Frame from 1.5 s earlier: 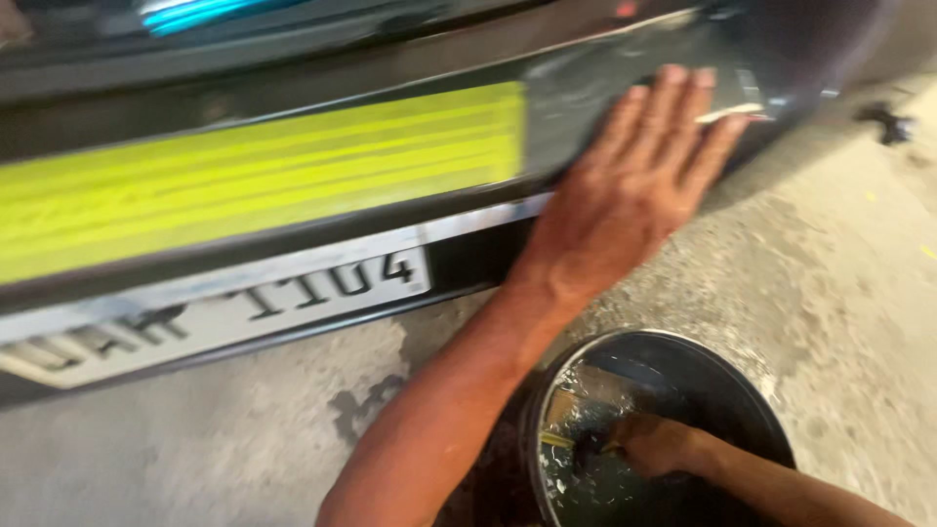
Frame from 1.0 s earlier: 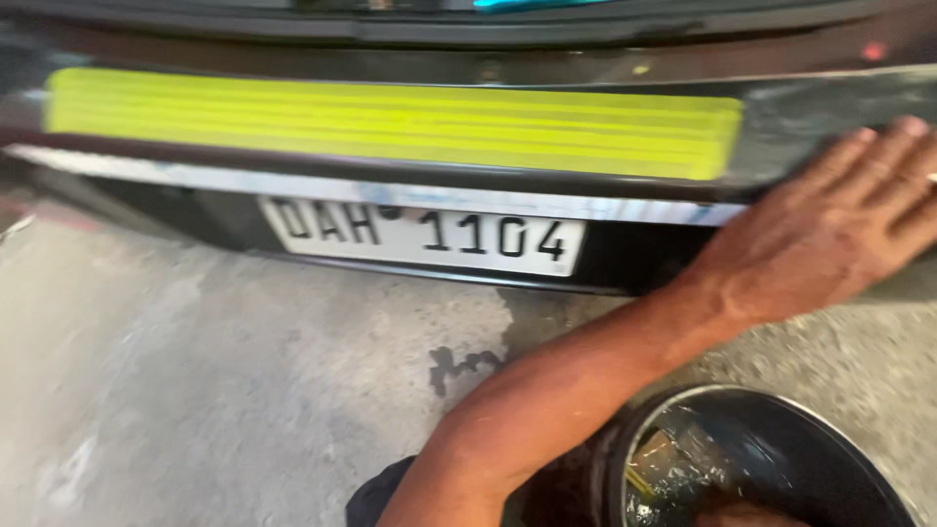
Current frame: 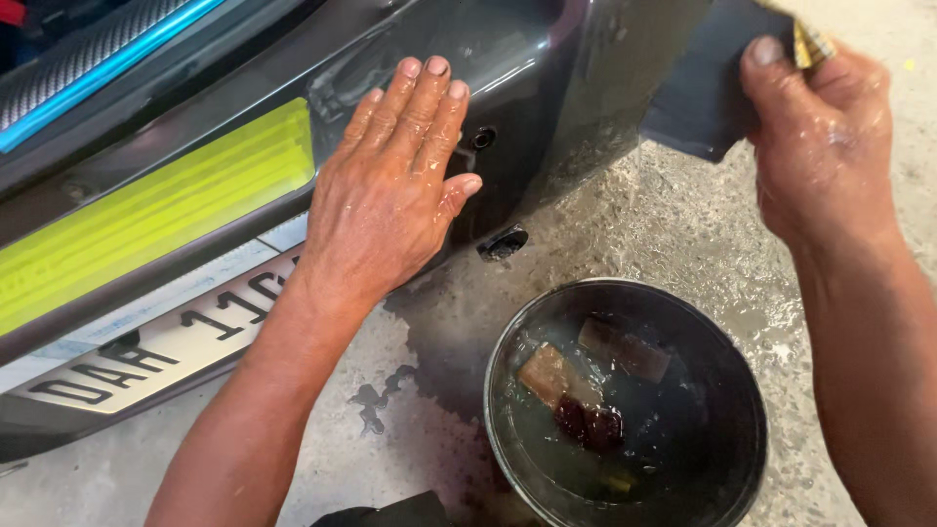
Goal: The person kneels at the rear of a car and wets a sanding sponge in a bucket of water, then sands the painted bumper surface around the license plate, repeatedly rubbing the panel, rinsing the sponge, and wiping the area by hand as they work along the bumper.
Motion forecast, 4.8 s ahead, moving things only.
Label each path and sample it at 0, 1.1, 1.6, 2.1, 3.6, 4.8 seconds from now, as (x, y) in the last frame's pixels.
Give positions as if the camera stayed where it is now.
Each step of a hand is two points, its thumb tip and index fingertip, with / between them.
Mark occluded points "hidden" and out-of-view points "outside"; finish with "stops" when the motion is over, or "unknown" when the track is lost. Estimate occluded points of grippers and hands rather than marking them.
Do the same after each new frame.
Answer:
folded dark gray sandpaper with yellow backing: (725, 76) (614, 159) (587, 83) (510, 99) (486, 74) (432, 164)
left hand: (486, 177)/(461, 81) (468, 222)/(457, 158) (382, 389)/(375, 357) (349, 417)/(341, 390) (333, 375)/(330, 356) (244, 180)/(213, 144)
right hand: (766, 52)/(737, 58) (603, 133)/(606, 130) (570, 108)/(582, 79) (491, 142)/(496, 117) (437, 123)/(452, 117) (378, 115)/(401, 115)

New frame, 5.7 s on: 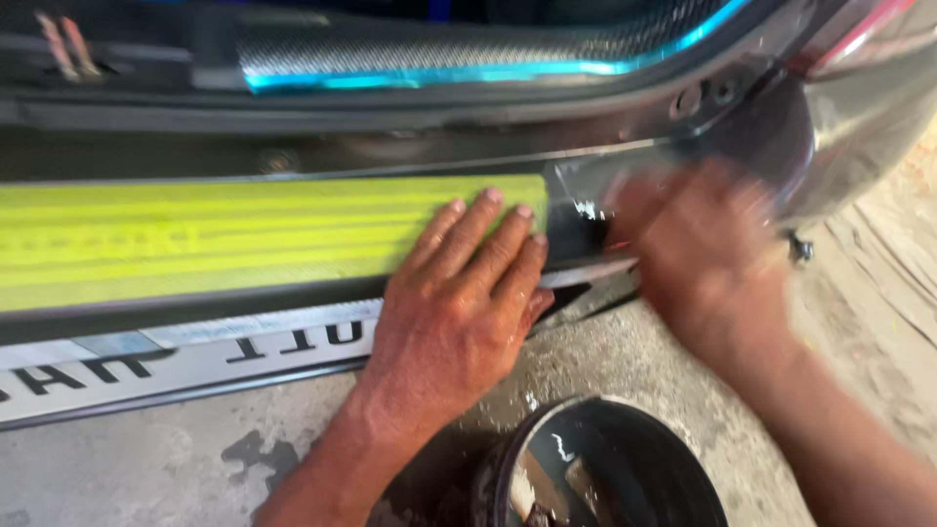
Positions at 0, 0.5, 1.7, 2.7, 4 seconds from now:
folded dark gray sandpaper with yellow backing: (703, 161) (648, 227) (630, 200) (827, 225) (621, 446)
left hand: (551, 301)/(539, 242) (545, 303)/(534, 234) (540, 305)/(532, 247) (608, 282)/(635, 225) (602, 449)/(599, 435)
right hand: (652, 234)/(624, 206) (600, 249)/(565, 191) (607, 235)/(571, 184) (756, 268)/(732, 217) (602, 474)/(574, 431)

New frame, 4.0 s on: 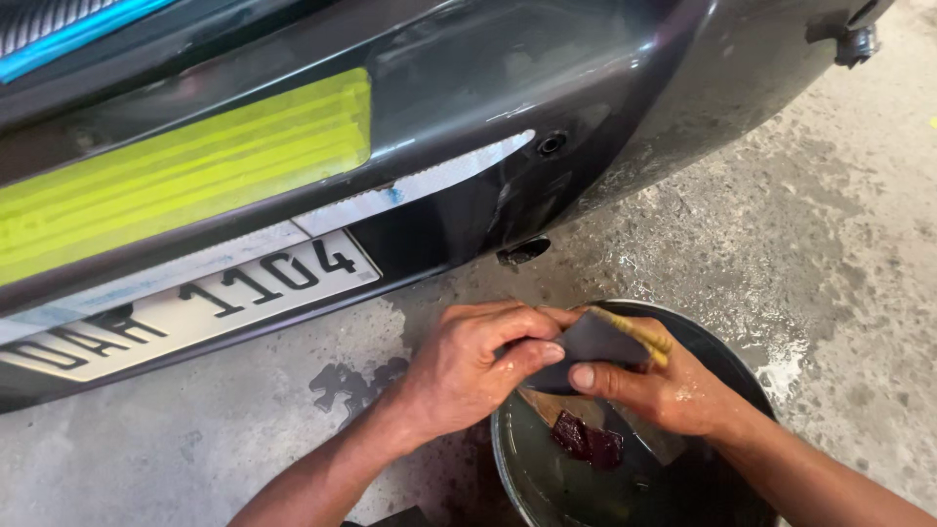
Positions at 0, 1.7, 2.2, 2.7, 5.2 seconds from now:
folded dark gray sandpaper with yellow backing: (603, 348) (646, 303) (492, 256) (478, 250) (495, 296)
left hand: (555, 353)/(559, 339) (476, 94)/(487, 41) (429, 108)/(445, 69) (437, 98)/(462, 29) unknown
right hand: (578, 379)/(551, 336) (617, 290)/(680, 294) (495, 256)/(540, 223) (442, 261)/(513, 221) (470, 293)/(457, 305)

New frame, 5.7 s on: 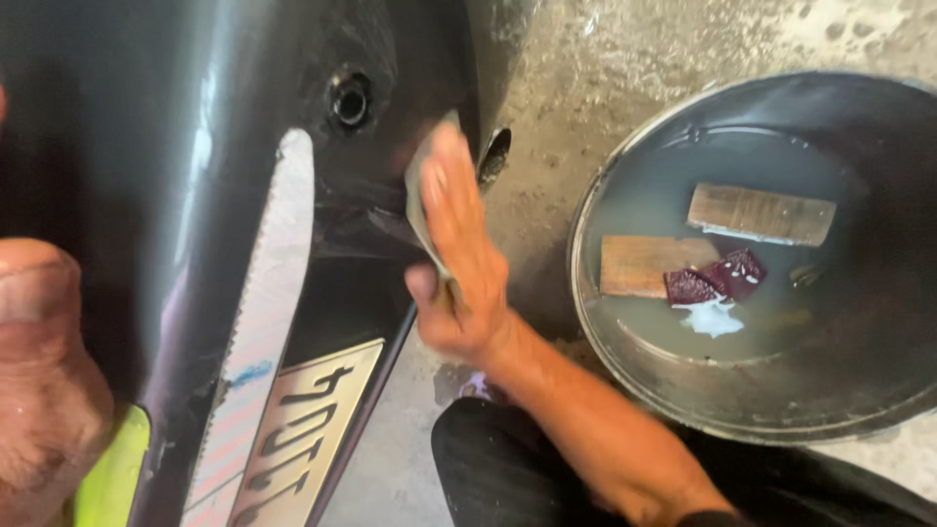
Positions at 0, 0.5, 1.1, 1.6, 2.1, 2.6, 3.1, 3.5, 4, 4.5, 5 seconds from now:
folded dark gray sandpaper with yellow backing: (425, 205) (413, 269) (586, 201) (522, 158) (469, 186) (486, 189) (482, 195) (473, 208) (517, 193) (381, 324) (362, 307)
right hand: (421, 274)/(445, 191) (395, 301)/(413, 208) (534, 191)/(539, 136) (429, 173)/(445, 153) (388, 173)/(412, 166) (392, 172)/(417, 164) (383, 193)/(415, 184) (381, 181)/(417, 176) (471, 175)/(482, 135) (368, 290)/(379, 206) (346, 285)/(365, 183)

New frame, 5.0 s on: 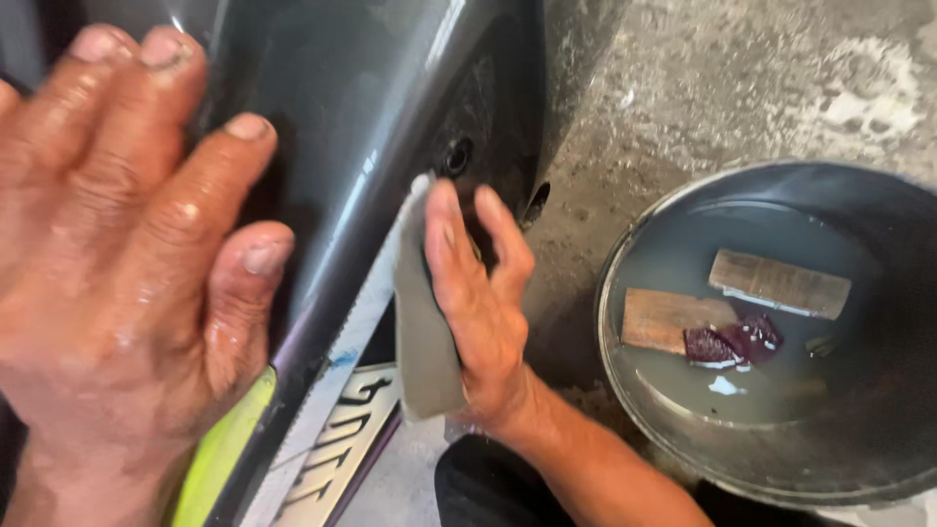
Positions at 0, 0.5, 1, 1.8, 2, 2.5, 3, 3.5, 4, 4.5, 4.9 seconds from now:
folded dark gray sandpaper with yellow backing: (422, 315) (414, 293) (569, 222) (572, 201) (576, 190) (576, 192) (605, 113) (607, 148) (621, 98) (607, 142) (611, 101)
left hand: (283, 210)/(249, 135) (285, 217)/(251, 136) (280, 219)/(251, 135) (282, 221)/(252, 142) (263, 246)/(248, 158) (300, 220)/(262, 141) (306, 219)/(281, 140) (321, 243)/(290, 162) (319, 247)/(290, 175) (320, 249)/(289, 184) (321, 246)/(283, 173)
right hand: (407, 296)/(442, 211) (423, 290)/(452, 212) (500, 222)/(514, 198) (493, 195)/(515, 191) (495, 183)/(524, 176) (506, 157)/(527, 151) (517, 118)/(558, 120) (531, 110)/(590, 89) (521, 95)/(567, 74) (533, 87)/(583, 83) (513, 76)/(567, 57)

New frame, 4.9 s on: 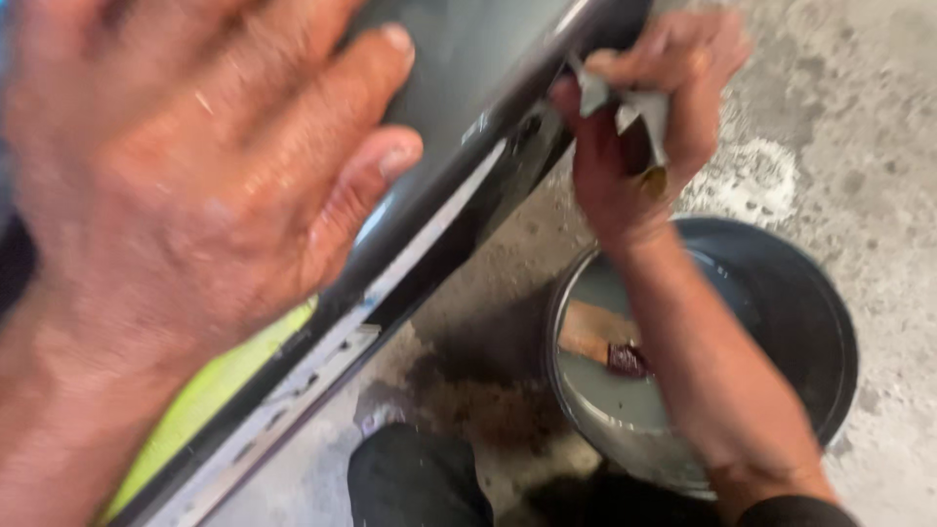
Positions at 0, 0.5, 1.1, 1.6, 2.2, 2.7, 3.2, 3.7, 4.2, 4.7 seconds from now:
folded dark gray sandpaper with yellow backing: (632, 129) (647, 128) (687, 116) (667, 131) (673, 142) (660, 139) (709, 115) (665, 139) (729, 161) (453, 282)
left hand: (374, 183)/(359, 98) (386, 173)/(379, 73) (386, 161)/(369, 79) (386, 190)/(367, 104) (386, 202)/(374, 114) (347, 186)/(326, 114) (412, 149)/(389, 34) (392, 175)/(370, 74) (387, 193)/(369, 104) (363, 188)/(351, 110)
right hand: (555, 81)/(607, 80) (633, 58)/(655, 49) (628, 41)/(595, 42) (630, 68)/(652, 23) (608, 91)/(654, 58) (580, 101)/(633, 81) (602, 113)/(689, 68) (582, 93)/(647, 59) (632, 139)/(657, 124) (432, 277)/(479, 207)

